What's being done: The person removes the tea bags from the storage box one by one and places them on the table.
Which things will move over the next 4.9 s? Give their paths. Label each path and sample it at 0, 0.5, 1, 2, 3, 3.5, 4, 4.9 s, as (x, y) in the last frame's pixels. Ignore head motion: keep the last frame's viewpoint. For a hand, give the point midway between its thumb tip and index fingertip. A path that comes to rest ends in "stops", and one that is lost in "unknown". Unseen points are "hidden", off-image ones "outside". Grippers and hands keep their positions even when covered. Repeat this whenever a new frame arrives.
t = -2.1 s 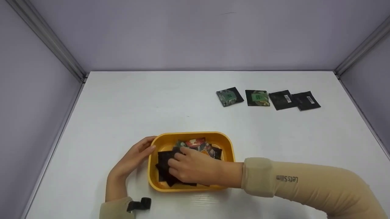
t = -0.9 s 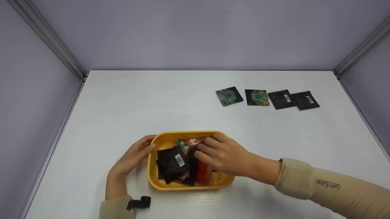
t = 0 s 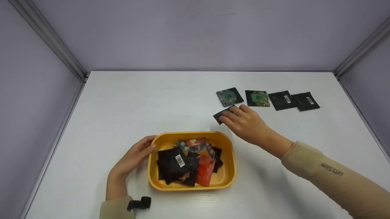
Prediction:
black tea bag with barcode: (174, 162) (174, 162) (174, 162) (174, 162) (174, 162) (174, 162) (174, 162) (166, 160)
right hand: (224, 117) (229, 117) (229, 120) (228, 121) (209, 120) (185, 136) (172, 162) (171, 173)

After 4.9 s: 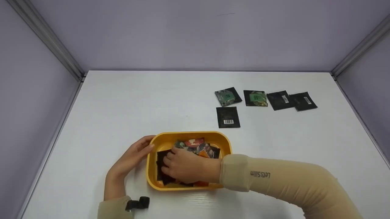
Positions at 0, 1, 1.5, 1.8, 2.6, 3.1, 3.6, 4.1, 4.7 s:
black tea bag with barcode: (165, 159) (179, 159) (191, 156) (207, 150) (233, 139) (248, 127) (250, 118) stops
right hand: (170, 173) (178, 170) (189, 166) (201, 158) (232, 139) (248, 126) (254, 117) (253, 115) (248, 118)

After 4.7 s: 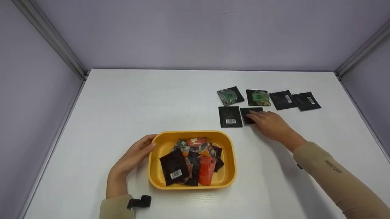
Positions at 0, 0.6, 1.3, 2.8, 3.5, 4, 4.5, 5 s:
black and green tea bag: (174, 167) (174, 167) (174, 167) (174, 167) (169, 168) (167, 171) (166, 174) (184, 163)
right hand: (250, 118) (249, 119) (252, 123) (183, 169) (173, 173) (172, 173) (171, 169) (180, 172)

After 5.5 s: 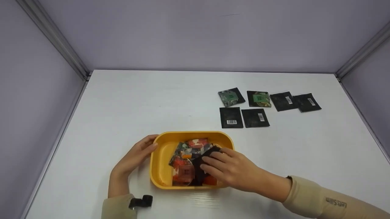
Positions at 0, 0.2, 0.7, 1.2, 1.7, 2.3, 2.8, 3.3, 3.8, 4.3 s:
black and green tea bag: (205, 159) (214, 158) (233, 147) (253, 132) (276, 117) (280, 113) (279, 116) stops
right hand: (204, 166) (214, 160) (233, 148) (255, 132) (277, 117) (285, 107) (287, 110) (287, 114) (285, 113) (266, 111)

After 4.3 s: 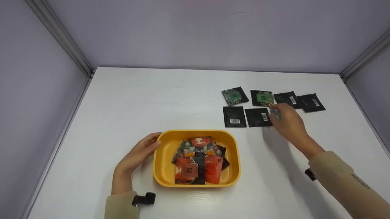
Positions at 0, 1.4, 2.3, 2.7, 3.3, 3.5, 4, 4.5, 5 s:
black and red tea bag: (190, 171) (190, 171) (186, 178) (185, 179) (184, 171) (187, 169) (198, 164) (219, 157) (245, 142)
right hand: (270, 111) (195, 166) (181, 174) (179, 175) (178, 165) (182, 159) (200, 160) (222, 154) (246, 139)

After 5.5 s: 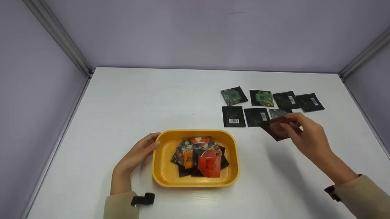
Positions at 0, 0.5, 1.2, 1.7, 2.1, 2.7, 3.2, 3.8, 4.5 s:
black and red tea bag: (277, 128) (304, 117) (309, 115) (307, 116) stops
right hand: (283, 122) (309, 108) (318, 104) (316, 107) (315, 110) (313, 108) (298, 102) (270, 109) (237, 134)

